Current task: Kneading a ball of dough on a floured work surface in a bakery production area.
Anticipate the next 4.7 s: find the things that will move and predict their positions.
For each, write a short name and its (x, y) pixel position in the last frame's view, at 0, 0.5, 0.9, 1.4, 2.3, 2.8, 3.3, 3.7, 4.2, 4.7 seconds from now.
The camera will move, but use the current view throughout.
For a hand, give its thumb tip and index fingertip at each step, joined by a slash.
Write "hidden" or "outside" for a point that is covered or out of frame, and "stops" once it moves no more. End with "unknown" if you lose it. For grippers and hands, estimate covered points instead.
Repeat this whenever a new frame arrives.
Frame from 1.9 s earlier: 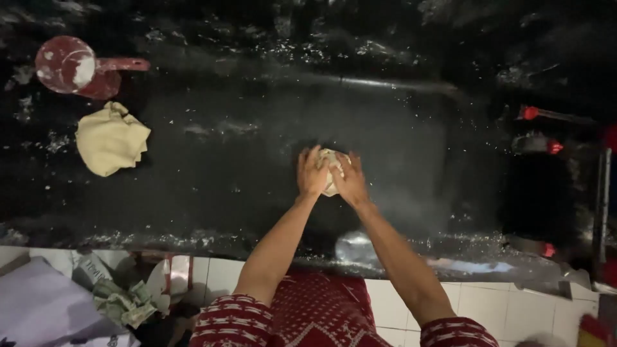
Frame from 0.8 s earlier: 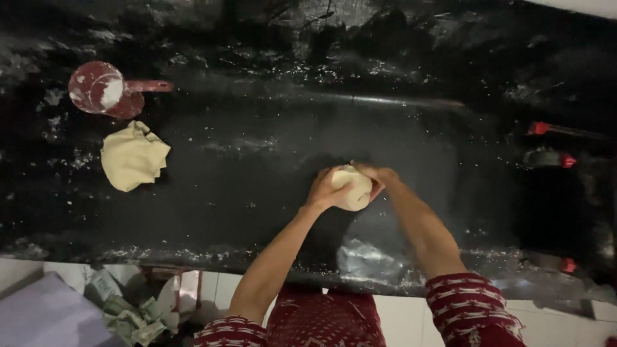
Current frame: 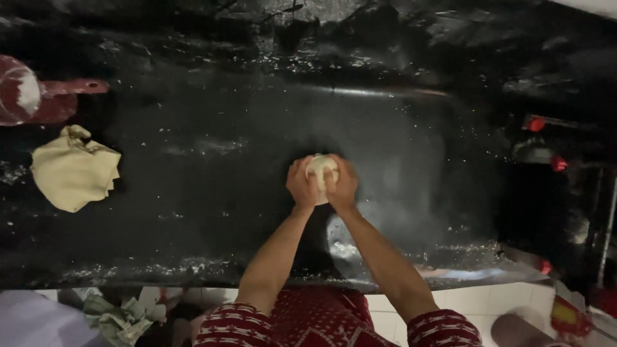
pale ball of dough: (322, 177) (322, 162) (320, 180) (322, 165) (321, 177) (315, 162) (313, 146) (318, 203) (317, 180) (315, 169)
left hand: (312, 171)/(313, 157) (305, 149)/(307, 150) (306, 174)/(294, 156) (314, 138)/(316, 134) (297, 157)/(299, 148) (305, 135)/(308, 142) (295, 106)/(300, 126) (295, 159)/(304, 167) (311, 173)/(307, 166) (297, 152)/(292, 152)
right hand: (324, 166)/(330, 154) (322, 121)/(327, 129) (321, 169)/(331, 154) (326, 133)/(321, 132) (326, 171)/(332, 153) (310, 126)/(314, 137) (321, 128)/(326, 115) (311, 228)/(324, 189) (323, 157)/(319, 159) (322, 130)/(323, 138)

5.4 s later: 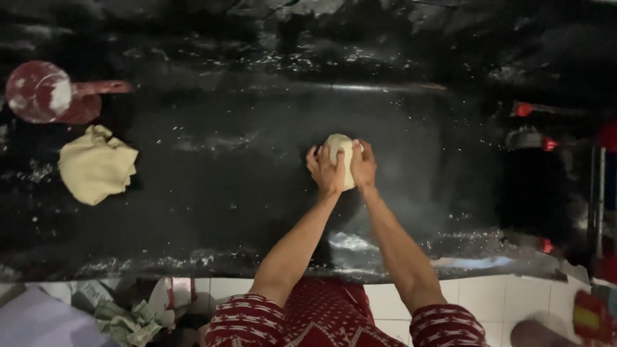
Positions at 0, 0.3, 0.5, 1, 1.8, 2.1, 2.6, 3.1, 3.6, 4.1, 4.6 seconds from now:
pale ball of dough: (340, 161) (345, 148) (342, 145) (329, 164) (293, 165) (290, 162) (319, 180) (322, 170) (318, 156) (333, 163) (335, 140)
left hand: (341, 152)/(327, 144) (344, 131)/(335, 122) (332, 130)/(331, 124) (308, 160)/(310, 152) (283, 156)/(280, 152) (274, 145)/(274, 154) (316, 183)/(291, 160) (315, 155)/(307, 155) (297, 147)/(303, 150) (316, 138)/(314, 152) (331, 125)/(325, 115)
right hand: (356, 140)/(358, 140) (360, 121)/(356, 137) (360, 120)/(359, 129) (336, 161)/(341, 148) (295, 153)/(300, 143) (296, 143)/(298, 143) (314, 156)/(316, 156) (322, 154)/(333, 146) (324, 131)/(329, 134) (347, 144)/(351, 141) (338, 132)/(347, 120)

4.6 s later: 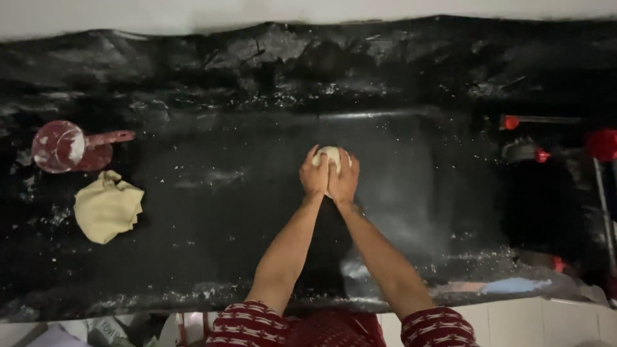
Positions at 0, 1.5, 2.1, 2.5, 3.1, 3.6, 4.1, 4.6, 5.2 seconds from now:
pale ball of dough: (329, 169) (313, 202) (309, 196) (315, 185) (331, 201) (326, 191) (328, 204) (331, 214) (332, 206)
left hand: (323, 154)/(318, 145) (319, 185)/(299, 181) (288, 178)/(294, 187) (291, 184)/(291, 185) (335, 201)/(315, 178) (323, 171)/(314, 177) (330, 194)/(318, 189) (334, 195)/(325, 194) (319, 178)/(318, 188)
right hand: (331, 161)/(339, 149) (318, 186)/(329, 177) (310, 172)/(315, 173) (289, 188)/(292, 178) (336, 191)/(350, 175) (330, 164)/(329, 162) (334, 189)/(333, 186) (337, 198)/(340, 185) (334, 176)/(339, 177)

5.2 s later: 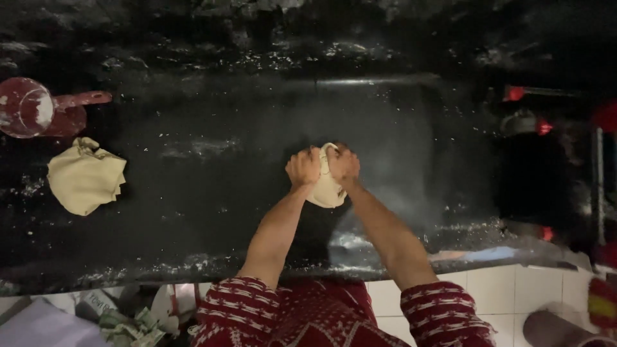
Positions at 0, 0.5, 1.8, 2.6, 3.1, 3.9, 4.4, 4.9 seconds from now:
pale ball of dough: (326, 177) (324, 170) (322, 171) (332, 169) (334, 164) (325, 181) stops
left hand: (313, 148)/(311, 159) (313, 165)/(314, 155) (301, 152)/(301, 150) (327, 158)/(318, 155) (321, 152)/(317, 150) (329, 159)/(308, 152) (324, 158)/(320, 157) (317, 142)/(318, 159)
right hand: (329, 147)/(334, 147) (327, 165)/(332, 158) (332, 156)/(336, 144) (339, 150)/(343, 145) (353, 144)/(350, 149) (338, 164)/(346, 150) (330, 165)/(331, 157) (336, 146)/(338, 153)

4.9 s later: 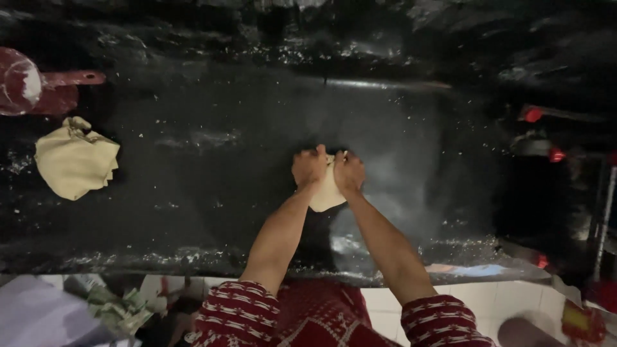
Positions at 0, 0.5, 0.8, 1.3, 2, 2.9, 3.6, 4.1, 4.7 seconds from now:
pale ball of dough: (328, 183) (322, 180) (312, 191) (330, 183) (331, 168) (307, 181) (304, 173) (317, 171) (317, 168)
left hand: (321, 146)/(320, 163) (319, 168)/(314, 152) (313, 179)/(304, 171) (336, 169)/(326, 170) (331, 138)/(324, 141) (295, 158)/(281, 156) (277, 156)/(283, 162) (306, 152)/(304, 143) (315, 158)/(293, 153)
right hand: (341, 153)/(341, 159) (329, 170)/(331, 170) (317, 187)/(320, 176) (343, 171)/(340, 165) (346, 143)/(348, 150) (296, 171)/(302, 156) (298, 150)/(302, 147) (321, 169)/(322, 153) (324, 153)/(332, 144)

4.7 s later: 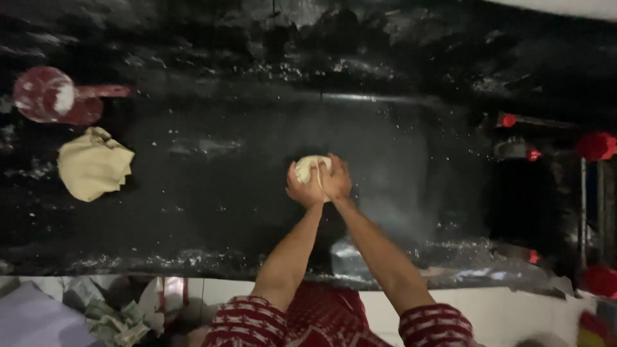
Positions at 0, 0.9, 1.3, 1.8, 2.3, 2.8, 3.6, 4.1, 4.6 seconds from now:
pale ball of dough: (315, 175) (313, 166) (324, 182) (327, 178) (330, 174) (326, 172) (328, 170) (331, 172) (318, 189)
left hand: (314, 165)/(292, 161) (305, 150)/(298, 147) (325, 161)/(315, 162) (318, 157)/(319, 158) (314, 144)/(313, 149) (328, 152)/(315, 146) (333, 150)/(323, 154) (324, 148)/(318, 156) (327, 183)/(311, 168)
right hand: (321, 160)/(329, 153) (329, 163)/(330, 160) (331, 166)/(338, 163) (336, 157)/(337, 158) (347, 144)/(344, 161) (325, 177)/(339, 170) (337, 149)/(332, 151) (345, 152)/(342, 151) (330, 183)/(329, 178)

